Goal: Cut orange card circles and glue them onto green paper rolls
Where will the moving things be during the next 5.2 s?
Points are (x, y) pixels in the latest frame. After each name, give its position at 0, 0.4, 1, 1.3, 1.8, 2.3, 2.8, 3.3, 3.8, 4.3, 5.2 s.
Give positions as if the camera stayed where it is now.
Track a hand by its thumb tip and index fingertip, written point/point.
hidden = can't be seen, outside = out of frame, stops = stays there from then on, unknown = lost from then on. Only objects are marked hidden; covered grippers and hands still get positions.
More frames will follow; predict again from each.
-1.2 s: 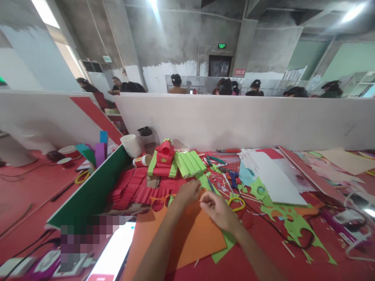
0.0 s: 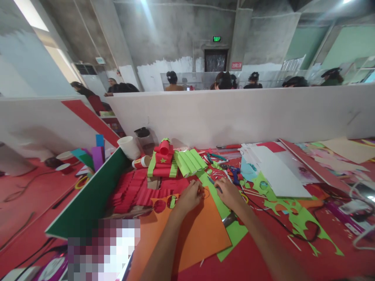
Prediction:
orange card sheet with circular holes: (186, 233) (186, 233) (185, 231) (188, 230) (215, 233) (253, 240) (248, 233) (234, 195) (206, 148) (202, 160) (205, 165)
scissors with yellow and red handles: (233, 215) (233, 215) (233, 215) (233, 215) (233, 215) (233, 215) (233, 215) (233, 215) (233, 215) (234, 224) (219, 196)
left hand: (201, 195)/(202, 193) (194, 185)/(193, 183) (193, 185)/(194, 184) (199, 184)/(201, 188) (205, 183)/(205, 177) (207, 182)/(209, 175) (198, 190)/(200, 192) (195, 182)/(195, 183) (187, 171)/(185, 166) (190, 172)/(188, 169) (190, 174)/(187, 170)
right hand: (218, 189)/(215, 188) (210, 194)/(206, 188) (211, 193)/(209, 185) (212, 204)/(213, 195) (223, 187)/(221, 182) (221, 178)/(215, 174) (215, 184)/(204, 179) (210, 154)/(207, 154) (229, 179)/(227, 181) (245, 226)/(230, 212) (225, 199)/(217, 183)

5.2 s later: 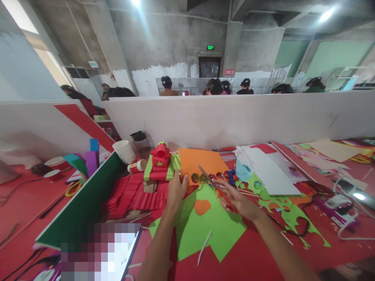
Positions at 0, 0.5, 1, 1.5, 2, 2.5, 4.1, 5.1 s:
scissors with yellow and red handles: (216, 187) (206, 210) (201, 204) (201, 202) (202, 202) (202, 201) (204, 197) (204, 198)
left hand: (187, 177)/(184, 173) (187, 176)/(187, 176) (190, 174)/(189, 175) (191, 175)/(190, 175) (195, 175)/(193, 175) (196, 175)/(194, 173) (198, 176)/(195, 169) (195, 175)/(193, 168)
right hand: (221, 198)/(214, 184) (209, 203)/(198, 208) (200, 194)/(193, 200) (200, 194)/(195, 202) (199, 197)/(197, 197) (200, 195)/(199, 198) (201, 193)/(201, 195) (201, 194)/(199, 193)

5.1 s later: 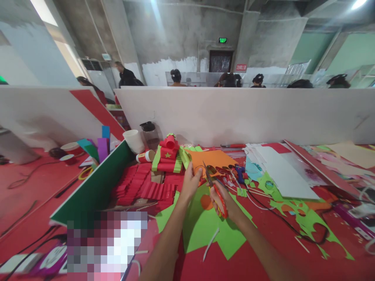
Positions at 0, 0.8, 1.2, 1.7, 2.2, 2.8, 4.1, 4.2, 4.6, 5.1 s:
orange card sheet with circular holes: (213, 161) (214, 162) (214, 161) (220, 167) (217, 168) (213, 169) (231, 168) (230, 169) (229, 169) (227, 169)
scissors with yellow and red handles: (214, 193) (216, 192) (216, 192) (221, 198) (222, 196) (219, 201) (218, 193) stops
right hand: (210, 189)/(207, 187) (210, 190)/(209, 188) (210, 191)/(208, 188) (218, 195)/(213, 194) (219, 191)/(213, 192) (212, 199)/(209, 202) (219, 183)/(211, 185) (218, 183)/(212, 186) (215, 184)/(210, 185) (216, 185)/(212, 187)

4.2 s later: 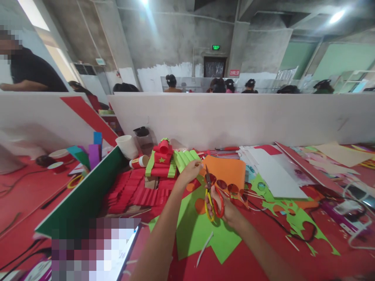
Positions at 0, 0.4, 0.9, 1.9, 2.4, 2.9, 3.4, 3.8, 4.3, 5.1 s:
scissors with yellow and red handles: (211, 196) (209, 194) (210, 194) (212, 194) (212, 192) (213, 192) (214, 188) stops
right hand: (211, 186)/(205, 189) (208, 187)/(204, 189) (209, 189)/(206, 191) (207, 193)/(209, 189) (209, 195)/(209, 180) (212, 191)/(206, 182) (219, 183)/(208, 189) (214, 185)/(205, 186) stops

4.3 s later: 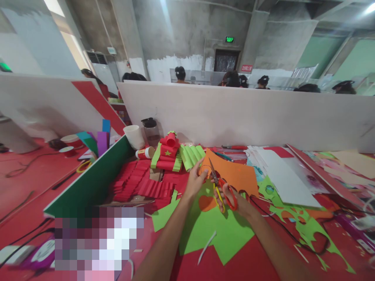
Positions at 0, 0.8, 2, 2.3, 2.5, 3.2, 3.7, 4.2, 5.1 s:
left hand: (210, 169)/(205, 158) (211, 170)/(207, 159) (211, 170)/(207, 158) (212, 171)/(209, 159) (212, 171)/(209, 159) (209, 169)/(205, 160) (206, 166)/(205, 160) (208, 170)/(206, 159) (216, 190)/(217, 178)
right hand: (222, 186)/(211, 184) (219, 186)/(211, 183) (219, 185)/(212, 183) (219, 186)/(213, 182) (218, 185)/(213, 181) (218, 185)/(213, 183) (222, 185)/(212, 187) (224, 183)/(215, 187) (223, 171)/(212, 181)

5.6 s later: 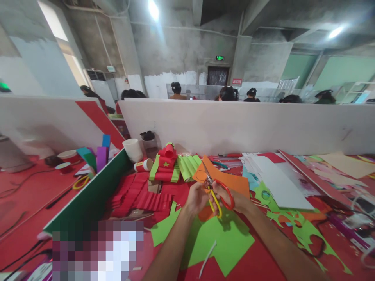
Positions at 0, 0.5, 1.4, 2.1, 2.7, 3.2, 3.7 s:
orange card sheet with circular holes: (224, 186) (222, 185) (236, 219) (234, 212) (238, 215) (240, 216) (237, 216)
scissors with yellow and red handles: (214, 192) (214, 196) (212, 191) (214, 193) (243, 177) (242, 180) hidden
left hand: (208, 184)/(213, 186) (204, 182)/(205, 188) (204, 178)/(203, 192) (205, 178)/(204, 186) (213, 182)/(209, 180) (220, 175)/(216, 172) (211, 176)/(207, 178)
right hand: (215, 183)/(207, 197) (213, 183)/(204, 196) (216, 175)/(204, 182) (216, 181)/(205, 187) (247, 167)/(234, 173) (244, 169)/(232, 174) unknown

